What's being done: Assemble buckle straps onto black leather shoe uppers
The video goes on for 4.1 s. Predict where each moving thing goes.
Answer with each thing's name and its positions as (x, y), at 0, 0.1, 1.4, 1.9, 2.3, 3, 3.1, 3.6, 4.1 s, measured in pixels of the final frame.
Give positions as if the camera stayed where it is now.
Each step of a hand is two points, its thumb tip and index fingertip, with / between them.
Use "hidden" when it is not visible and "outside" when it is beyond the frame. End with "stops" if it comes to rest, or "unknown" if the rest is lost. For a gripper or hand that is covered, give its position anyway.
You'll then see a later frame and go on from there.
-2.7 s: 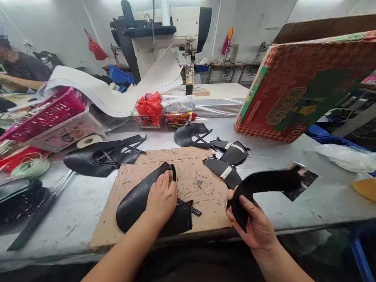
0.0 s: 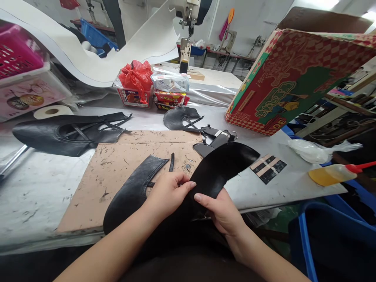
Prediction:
black leather shoe upper with straps: (132, 192) (133, 192) (128, 192) (130, 176) (132, 168) (145, 185) (147, 186) (152, 184) (153, 184)
black leather heel piece with buckles: (219, 168) (215, 169) (192, 189) (185, 217) (180, 239) (144, 247) (146, 249) (152, 246) (152, 246)
right hand: (195, 193)/(197, 177) (196, 194)/(198, 175) (188, 207)/(189, 203) (209, 203)/(203, 207) (171, 182)/(166, 183) (154, 223)/(144, 229) (154, 223)/(144, 229) (160, 222)/(146, 229) (161, 216)/(148, 225)

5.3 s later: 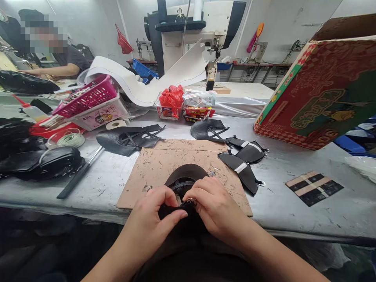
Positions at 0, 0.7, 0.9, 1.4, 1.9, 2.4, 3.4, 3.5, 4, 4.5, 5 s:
black leather shoe upper with straps: (186, 176) (185, 174) (185, 174) (187, 175) (187, 175) (183, 173) (176, 169) (175, 168) (185, 173) stops
black leather heel piece with buckles: (187, 219) (188, 219) (190, 218) (191, 217) (192, 216) (192, 214) (185, 218) (186, 217) (193, 212) (195, 212) (196, 213)
left hand: (180, 207)/(174, 209) (183, 210)/(185, 211) (185, 209)/(186, 211) (182, 205)/(177, 203) (187, 203)/(189, 202) (184, 200)/(184, 206) (180, 209)/(172, 212) (179, 207)/(170, 212) (188, 198)/(191, 197) (190, 201)/(193, 196) (189, 200)/(189, 205)
right hand: (195, 197)/(185, 203) (194, 199)/(186, 205) (193, 197)/(186, 204) (195, 194)/(187, 198) (195, 194)/(189, 201) (201, 195)/(193, 191) (193, 204)/(201, 210) (193, 202)/(200, 208) (201, 194)/(204, 197) (201, 189)/(206, 195) (199, 192)/(212, 174)

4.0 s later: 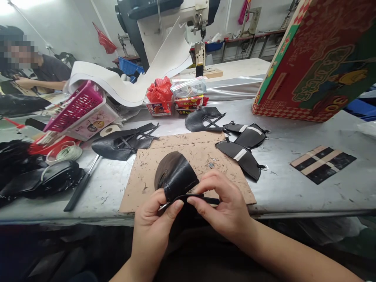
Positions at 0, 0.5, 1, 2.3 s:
black leather shoe upper with straps: (175, 174) (174, 174) (176, 174) (194, 185)
black leather heel piece with buckles: (186, 215) (188, 214) (190, 215) (195, 223)
left hand: (181, 200)/(184, 198) (183, 202)/(186, 196) (182, 202)/(183, 207) (185, 209)/(188, 216)
right hand: (192, 195)/(195, 198) (193, 189)/(198, 194) (192, 192)/(203, 171) (192, 197)/(189, 185)

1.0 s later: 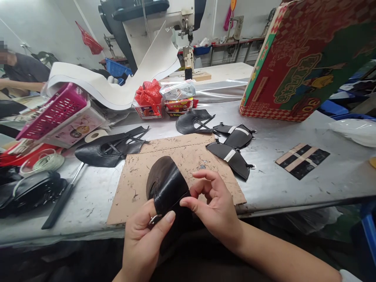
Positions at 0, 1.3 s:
black leather shoe upper with straps: (166, 182) (185, 191)
black leather heel piece with buckles: (181, 224) (187, 232)
left hand: (173, 211)/(174, 216) (176, 218)/(179, 225)
right hand: (182, 199)/(193, 177) (183, 205)/(180, 192)

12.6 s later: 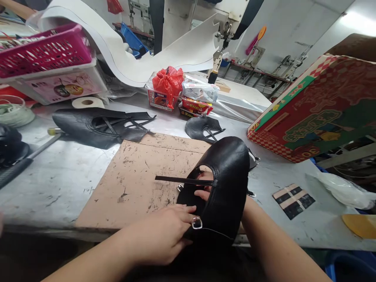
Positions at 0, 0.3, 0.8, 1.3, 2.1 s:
black leather shoe upper with straps: (224, 182) (226, 181) (225, 179) (220, 174) (204, 177)
black leather heel piece with buckles: (189, 201) (193, 199) (193, 193) (195, 220) (194, 150)
left hand: (195, 242)/(204, 248) (197, 244)/(206, 241) (199, 250)/(208, 225) (187, 238)/(208, 204) (207, 240)/(210, 206)
right hand: (196, 191)/(194, 190) (201, 188)/(205, 193) (200, 185)/(195, 183) (213, 220)/(197, 202) (212, 213)/(203, 208)

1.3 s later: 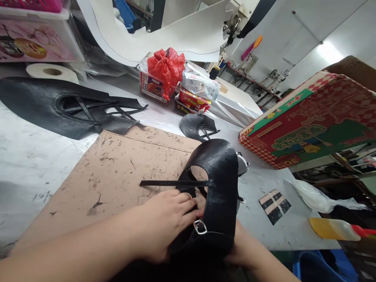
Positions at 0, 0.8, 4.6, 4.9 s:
black leather shoe upper with straps: (217, 182) (205, 188) hidden hidden
black leather heel piece with buckles: (187, 235) (196, 154) hidden hidden
black leather shoe upper with straps: (59, 107) (59, 107) hidden (183, 176)
left hand: (176, 259)/(202, 216) (207, 272)/(209, 222) unknown
right hand: (206, 234)/(191, 214) (218, 239)/(203, 227) (271, 213)/(263, 205) (229, 186)/(230, 182)

